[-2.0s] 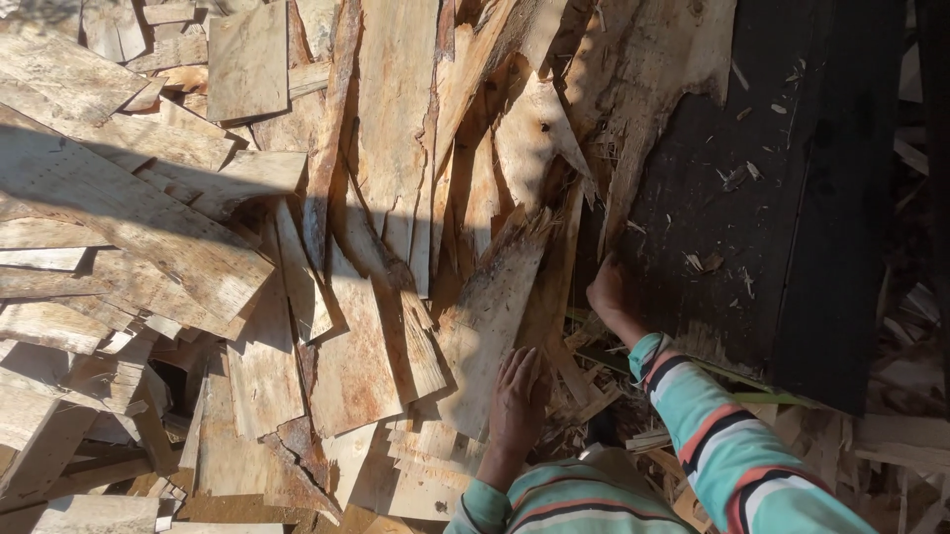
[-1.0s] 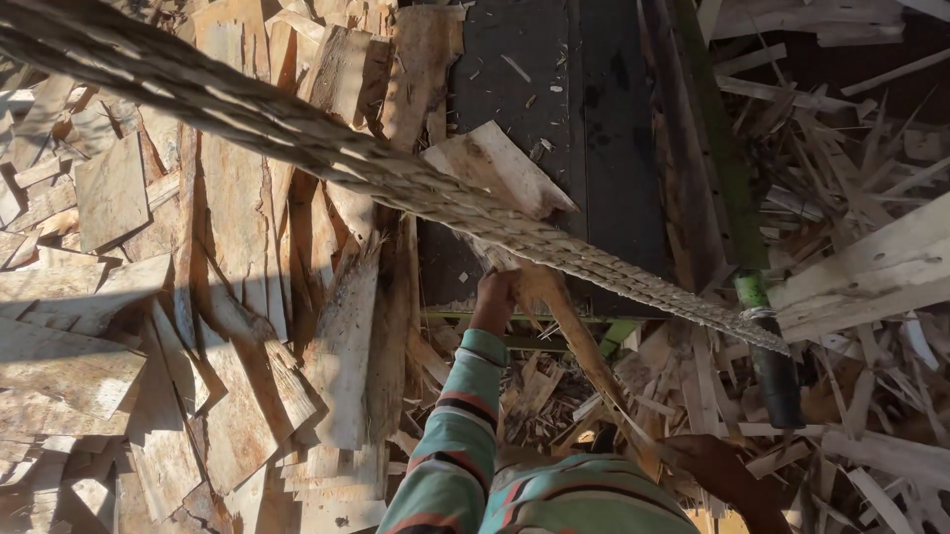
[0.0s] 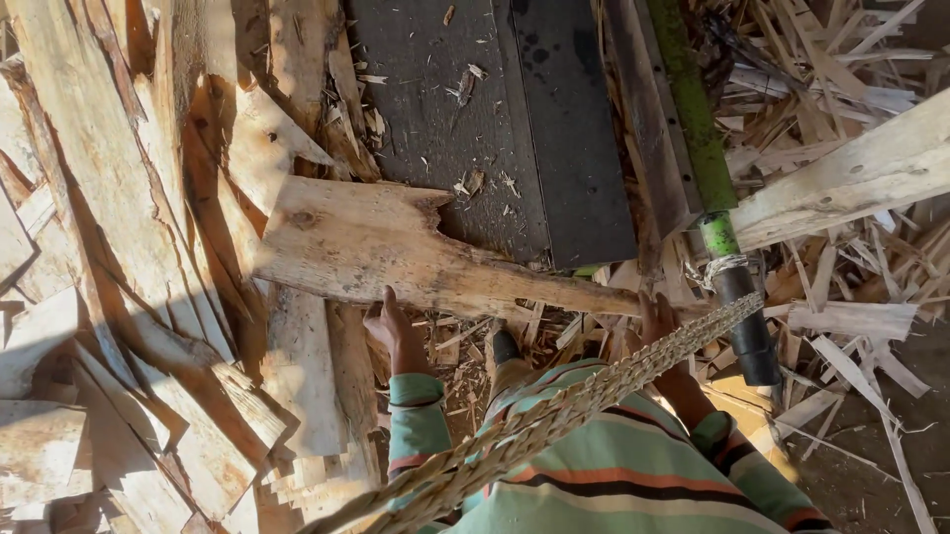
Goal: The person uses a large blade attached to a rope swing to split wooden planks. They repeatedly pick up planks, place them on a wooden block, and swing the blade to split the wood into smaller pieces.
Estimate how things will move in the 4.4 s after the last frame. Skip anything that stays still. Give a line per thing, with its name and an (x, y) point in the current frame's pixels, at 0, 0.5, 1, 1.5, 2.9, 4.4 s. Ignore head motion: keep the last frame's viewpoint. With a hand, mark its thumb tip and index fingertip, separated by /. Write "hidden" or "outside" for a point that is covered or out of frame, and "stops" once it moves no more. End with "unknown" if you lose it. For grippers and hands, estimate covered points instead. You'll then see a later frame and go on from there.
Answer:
tan veneer piece with a knot: (364, 242) (351, 241) (283, 223) (423, 214) (538, 166) (558, 164)
green lever blade with roped handle: (680, 111) (680, 111) (680, 111) (661, 98) (663, 106) (681, 90)
left hand: (388, 287)/(378, 296) (358, 268)/(363, 264) (298, 252)/(307, 235) (437, 230)/(445, 223) (507, 204)/(516, 212) (511, 203)/(466, 197)
right hand: (631, 324)/(648, 299) (624, 318)/(642, 296) (687, 293)/(697, 284) (768, 306)/(723, 274) (698, 330)/(727, 281) (713, 321)/(734, 294)

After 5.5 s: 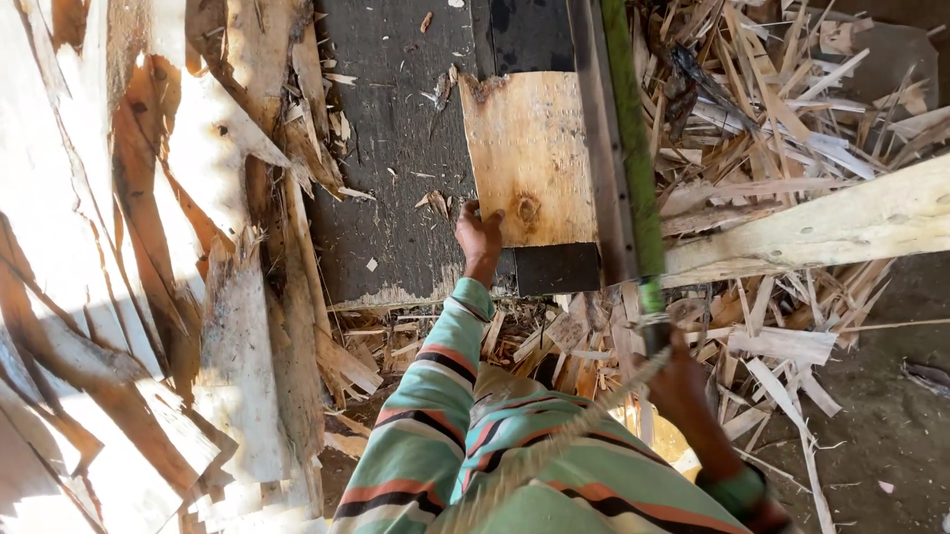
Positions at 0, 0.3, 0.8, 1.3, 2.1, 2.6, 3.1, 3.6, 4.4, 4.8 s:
tan veneer piece with a knot: (528, 160) (518, 164) (457, 171) (461, 123) (530, 157) (522, 162) (473, 170) (461, 188) (474, 179) (397, 165)
green lever blade with roped handle: (620, 148) (611, 155) (621, 142) (621, 130) (624, 144) (595, 148) (598, 138) (595, 143) (574, 156) (578, 131)
left hand: (499, 212)/(483, 203) (492, 217)/(476, 206) (533, 217)/(479, 189) (464, 193)/(463, 175) (498, 214)/(477, 191) (494, 219)/(475, 198) (436, 235)/(424, 227) (371, 188)/(346, 162) (388, 157)/(378, 138) (330, 208)/(315, 201)
right hand: (635, 357)/(660, 328) (617, 360)/(640, 336) (631, 363)/(657, 341) (651, 376)/(669, 333) (638, 362)/(664, 335) (614, 359)/(630, 335) (616, 362)/(637, 338) (612, 357)/(639, 322) (583, 362)/(606, 346) (593, 356)/(619, 340)

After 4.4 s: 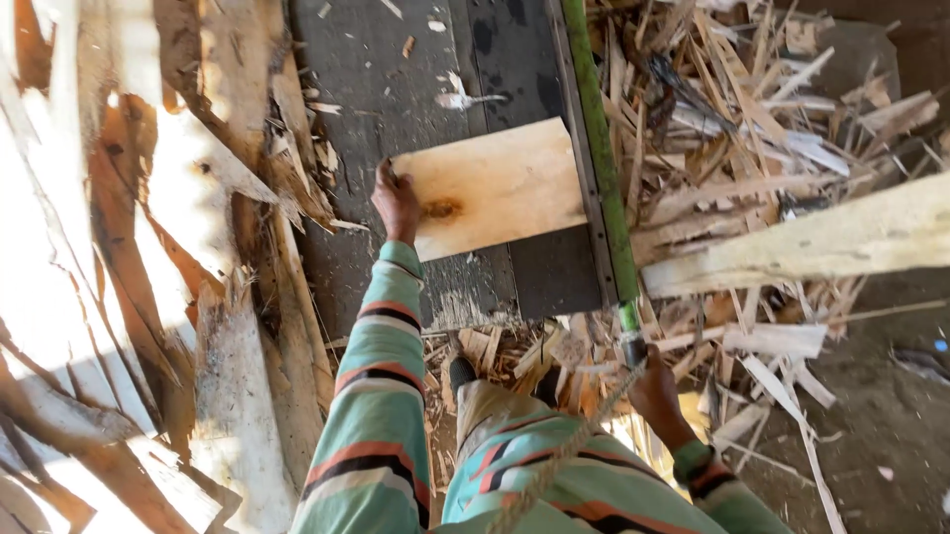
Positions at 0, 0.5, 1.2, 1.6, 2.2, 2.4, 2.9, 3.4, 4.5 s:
tan veneer piece with a knot: (490, 188) (410, 181) (371, 282) hidden hidden hidden hidden hidden hidden
green lever blade with roped handle: (594, 156) (604, 133) hidden hidden hidden hidden hidden hidden hidden
pale veneer sheet with a splintered end: (237, 408) (237, 408) (237, 408) (237, 408) (237, 408) (237, 408) (216, 415) (219, 424) (267, 337)
left hand: (398, 173)/(386, 153) (344, 234)/(327, 228) (379, 362)/(379, 346) outside (260, 495)/(204, 497) (258, 500)/(198, 509) (245, 515)/(191, 526) outside outside
right hand: (621, 369)/(643, 350) (638, 366)/(663, 346) unknown

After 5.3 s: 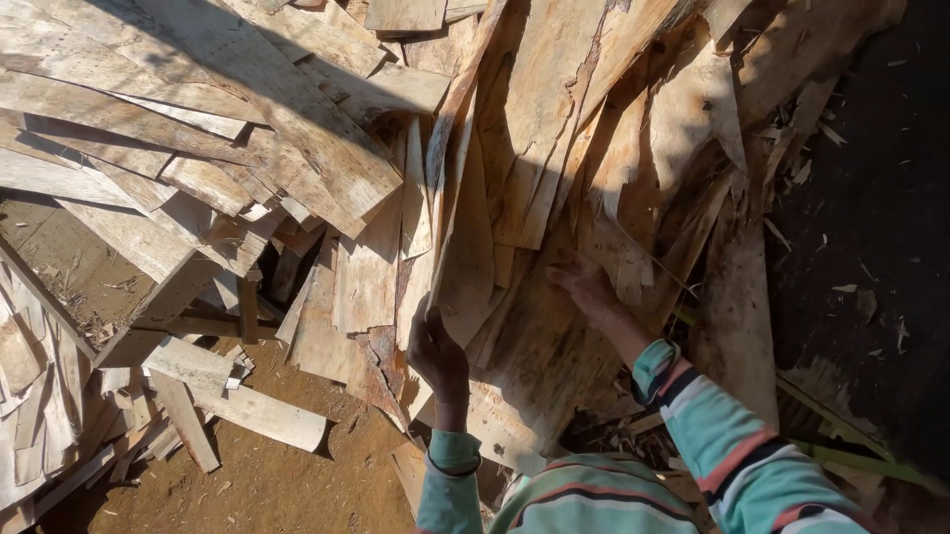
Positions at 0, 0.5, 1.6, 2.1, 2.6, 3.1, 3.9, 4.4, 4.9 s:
long plank with a dark bark patch: hidden hidden hidden hidden (625, 203) (740, 214) (680, 248) (638, 168) (839, 245)
pale jagged veneer sheet with pointed tips: (549, 96) (580, 42) (637, 69) (624, 67) (578, 97) (638, 90) (613, 191) (595, 253) (551, 154)
reddish speckled veneer sheet: (420, 282) (425, 280) (442, 289) stops
curved square-ended veneer sheet: hidden hidden (589, 298) (589, 298) (567, 350) (530, 336) (502, 370) (484, 391) (507, 357)
left hand: (430, 309)/(428, 297) (435, 307)/(436, 294) (624, 406)/(582, 365) (616, 414)/(601, 383) (614, 414)/(595, 384) (612, 393)/(597, 368) (630, 395)/(625, 358) (627, 396)/(619, 351) (584, 376)/(573, 340)
right hand: (551, 270)/(559, 250) (522, 229)/(529, 230) (677, 275)/(711, 243) (658, 229)/(690, 217) (636, 263)/(645, 224) (854, 356)/(863, 328) (664, 389)/(674, 349) (765, 430)/(749, 379) (802, 410)/(818, 392)

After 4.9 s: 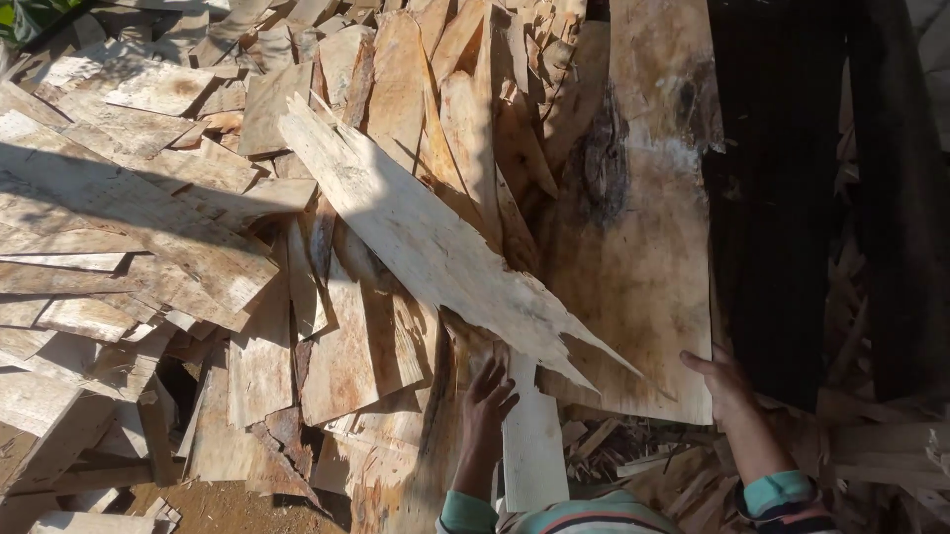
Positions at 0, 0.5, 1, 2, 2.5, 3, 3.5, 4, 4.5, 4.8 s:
green lever blade with roped handle: hidden (949, 238) (949, 238) (949, 238) outside outside outside (934, 236) outside outside
long plank with a dark bark patch: (646, 223) (663, 237) (735, 271) (768, 288) (743, 277) (759, 276) (769, 280) (756, 291) (773, 266) (777, 260)
left hand: (501, 383)/(487, 359) (447, 413)/(417, 387) (461, 404)/(436, 383) (665, 430)/(661, 418) (598, 397)/(615, 398) (632, 375)/(635, 380) (654, 410)/(654, 409) (651, 427)/(649, 421) (669, 373)/(668, 368) (666, 376)/(666, 370)
right hand: (682, 353)/(691, 338) (699, 366)/(705, 350) (761, 408)/(763, 396) (899, 506)/(894, 513) (919, 484)/(935, 455) outside (902, 481)/(922, 464) (869, 492)/(895, 483) (921, 489)/(943, 480) (937, 487)/outside

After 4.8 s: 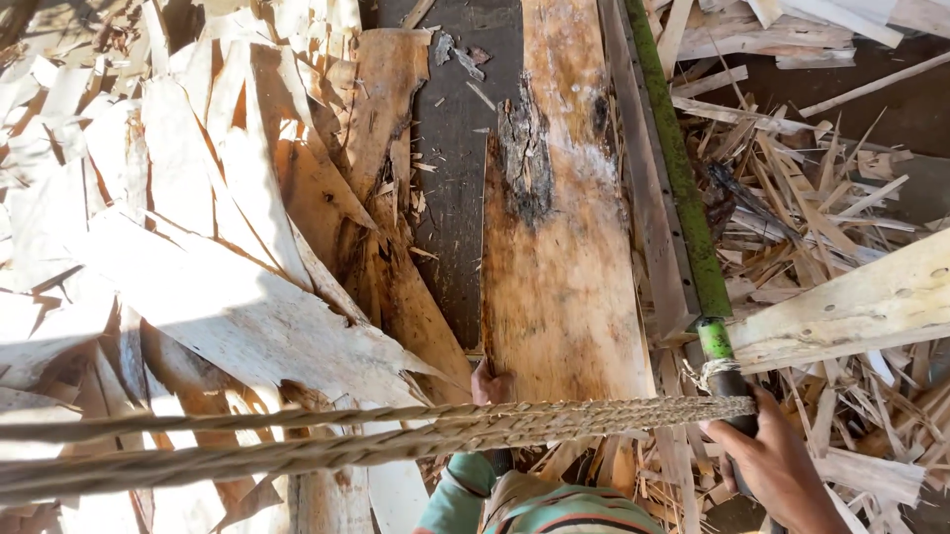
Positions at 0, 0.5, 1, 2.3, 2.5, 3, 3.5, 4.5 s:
green lever blade with roped handle: (668, 171) (653, 185) (661, 193) (675, 204) (670, 225) stops
long plank with a dark bark patch: (564, 223) (562, 204) (569, 190) (548, 262) (546, 276) (543, 292) (545, 297) (534, 274)
left hand: (509, 372)/(508, 365) (508, 334)/(509, 333) (520, 308)/(520, 298) (492, 413)/(492, 402) (491, 431)/(489, 419) (490, 442)/(486, 431) (492, 446)/(487, 434) (485, 463)/(480, 462)
right hand: (703, 422)/(719, 409) (694, 434)/(709, 409) (691, 432)/(715, 403) (722, 450)/(721, 425) (683, 439)/(686, 421) (639, 403)/(639, 417) (671, 499)/(676, 508) (590, 433)/(615, 413)

